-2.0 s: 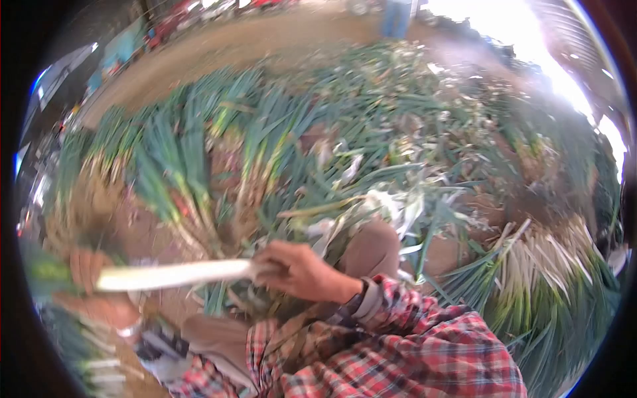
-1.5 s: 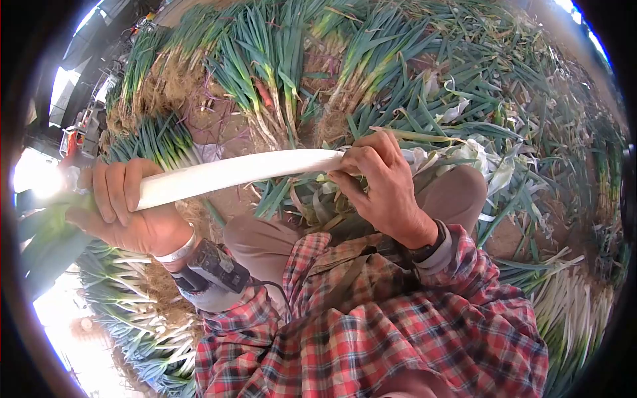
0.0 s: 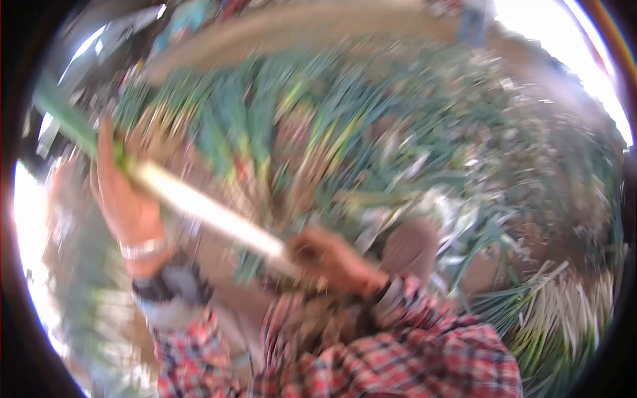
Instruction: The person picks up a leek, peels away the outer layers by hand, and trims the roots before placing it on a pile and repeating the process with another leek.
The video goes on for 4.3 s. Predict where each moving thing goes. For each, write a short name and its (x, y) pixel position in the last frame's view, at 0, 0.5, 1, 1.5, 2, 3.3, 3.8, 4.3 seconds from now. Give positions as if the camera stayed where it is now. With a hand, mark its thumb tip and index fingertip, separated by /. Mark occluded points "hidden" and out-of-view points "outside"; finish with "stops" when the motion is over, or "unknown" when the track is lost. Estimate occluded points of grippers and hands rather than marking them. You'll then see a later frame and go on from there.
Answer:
leek with thick white stalk: (174, 191) (162, 195) (164, 208) (177, 220) (159, 216) (172, 254) (164, 272) (145, 290)
left hand: (111, 132)/(117, 124) (107, 147)/(111, 151) (81, 160)/(102, 127) (103, 154)/(116, 145) (103, 172)/(106, 174) (125, 231)/(130, 228) (123, 263)/(131, 257) (130, 281)/(133, 279)
right hand: (298, 257)/(293, 248) (338, 257)/(338, 241) (279, 277)/(276, 255) (283, 277)/(285, 268) (304, 260)/(296, 237) (284, 269)/(284, 260) (291, 256)/(295, 256) (300, 255)/(296, 245)

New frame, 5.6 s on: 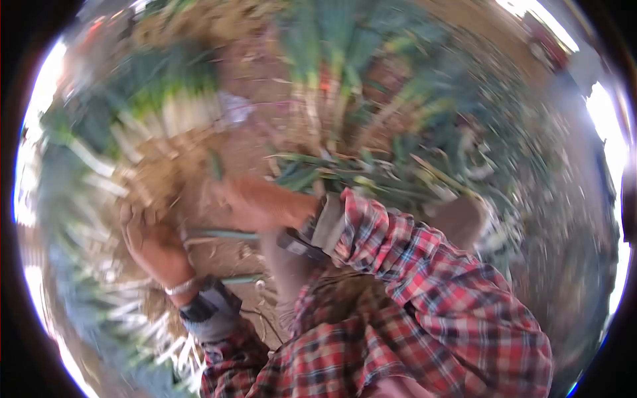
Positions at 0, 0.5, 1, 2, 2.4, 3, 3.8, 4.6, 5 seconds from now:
bunch of green leaves and white peelings: (383, 184) (383, 184) (403, 205) (437, 195) hidden hidden hidden hidden hidden
bunch of leaf scraps and dry skins: hidden hidden hidden hidden (465, 148) (358, 196) (402, 165) (429, 186) (515, 167)
left hand: (146, 213)/(136, 198) (372, 100)/(373, 97) (407, 140)/(390, 133) (436, 180)/(436, 173) (491, 61)/(480, 53) (317, 173)/(289, 161) (388, 184)/(365, 172) (407, 184)/(405, 194) (519, 130)/(519, 130)
right hand: (229, 213)/(219, 192) (421, 164)/(418, 166) (434, 198)/(430, 209) (431, 205)/(425, 209) (532, 148)/(538, 145) (408, 232)/(407, 243) (416, 164)/(421, 170) (418, 181)/(415, 191) (545, 190)/(545, 193)

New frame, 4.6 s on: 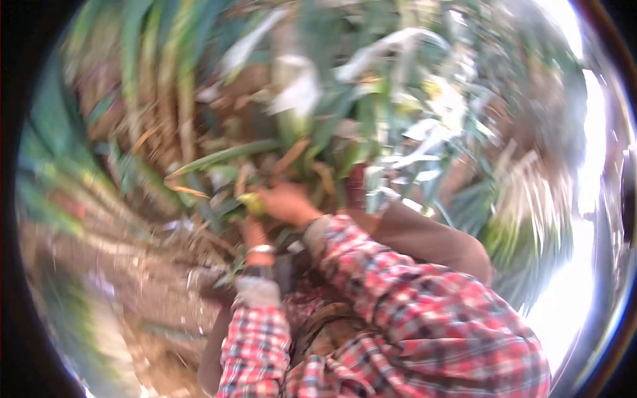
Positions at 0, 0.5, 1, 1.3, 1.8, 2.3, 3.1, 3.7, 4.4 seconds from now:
leek with long blue-green leaves: hidden hidden hidden hidden hidden hidden (206, 99) (206, 99) (236, 106)
bunch of leaf scraps and dry skins: (279, 159) (475, 52) hidden hidden hidden hidden hidden hidden hidden
large clump of leaves and white skins: hidden (498, 130) (391, 97) (412, 79) (391, 99) hidden hidden hidden hidden
handful of mixed leaf scraps: hidden hidden hidden hidden (257, 123) (257, 123) (259, 124) (374, 14) outside
right hand: (255, 191)/(269, 186) (526, 32)/(519, 28) (426, 146)/(420, 159) (429, 55)/(420, 56) (380, 144)/(388, 132) (233, 140)/(233, 111) (231, 184)/(229, 161) (417, 22)/(423, 17) (181, 88)/(184, 88)

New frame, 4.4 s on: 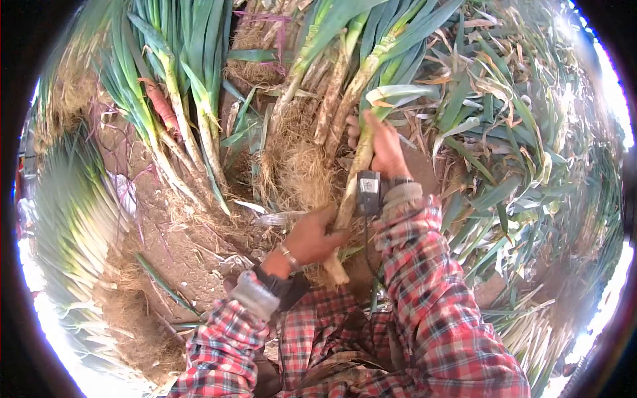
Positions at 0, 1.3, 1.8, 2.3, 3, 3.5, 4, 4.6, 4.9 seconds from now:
leek with long blue-green leaves: (364, 149) (170, 335) (136, 334) (120, 334) (164, 370) (148, 351) (162, 360) (157, 359) (107, 347)

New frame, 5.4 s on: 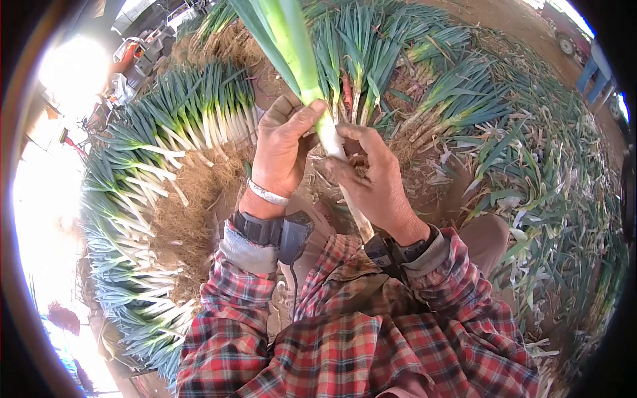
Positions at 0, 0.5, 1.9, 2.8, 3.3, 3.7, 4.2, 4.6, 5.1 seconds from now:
leek with long blue-green leaves: (328, 134) (335, 156) (338, 165) (294, 160) (320, 167) (294, 154) (329, 163) (336, 153) (293, 152)
white strip of leek skin: hidden hidden (353, 205) (386, 249) hidden hidden hidden hidden hidden
left hand: (312, 103)/(315, 94) (337, 119)/(322, 104) (335, 125)/(330, 118) (280, 117)/(276, 116) (301, 120)/(317, 119) (278, 96)/(284, 97) (321, 99)/(329, 97) (325, 94)/(339, 93) (252, 87)/(266, 83)
right hand: (330, 165)/(341, 131) (374, 166)/(381, 163) (352, 169)/(355, 160) (407, 241)/(410, 238) (356, 172)/(356, 162) (410, 199)/(411, 195) (444, 176)/(441, 167) (365, 190)/(368, 166) (355, 243)/(362, 231)

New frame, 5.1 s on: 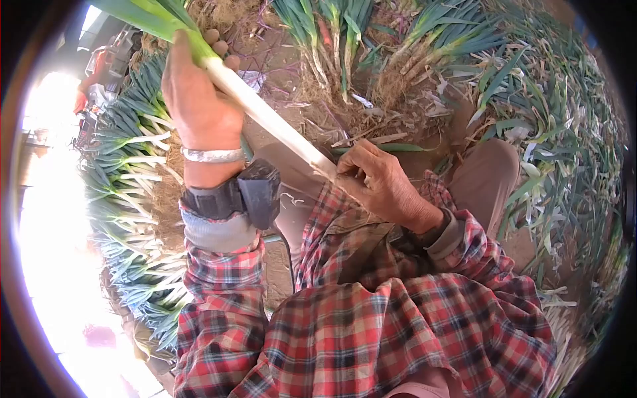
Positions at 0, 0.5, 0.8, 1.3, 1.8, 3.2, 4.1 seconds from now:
leek with long blue-green leaves: (239, 92) (167, 91) (181, 113) (213, 106) (245, 104) (178, 115) (233, 157)
left hand: (178, 39)/(197, 31) (85, 58)/(113, 26) (71, 76)/(121, 7) (105, 51)/outside (142, 38)/outside (69, 105)/(87, 71) (107, 149)/(139, 137)
right hand: (340, 184)/(347, 170) (310, 181)/(318, 158) (300, 190)/(315, 164) (319, 197)/(335, 177) (325, 184)/(332, 167) (327, 165)/(328, 152) (381, 138)/(383, 141)

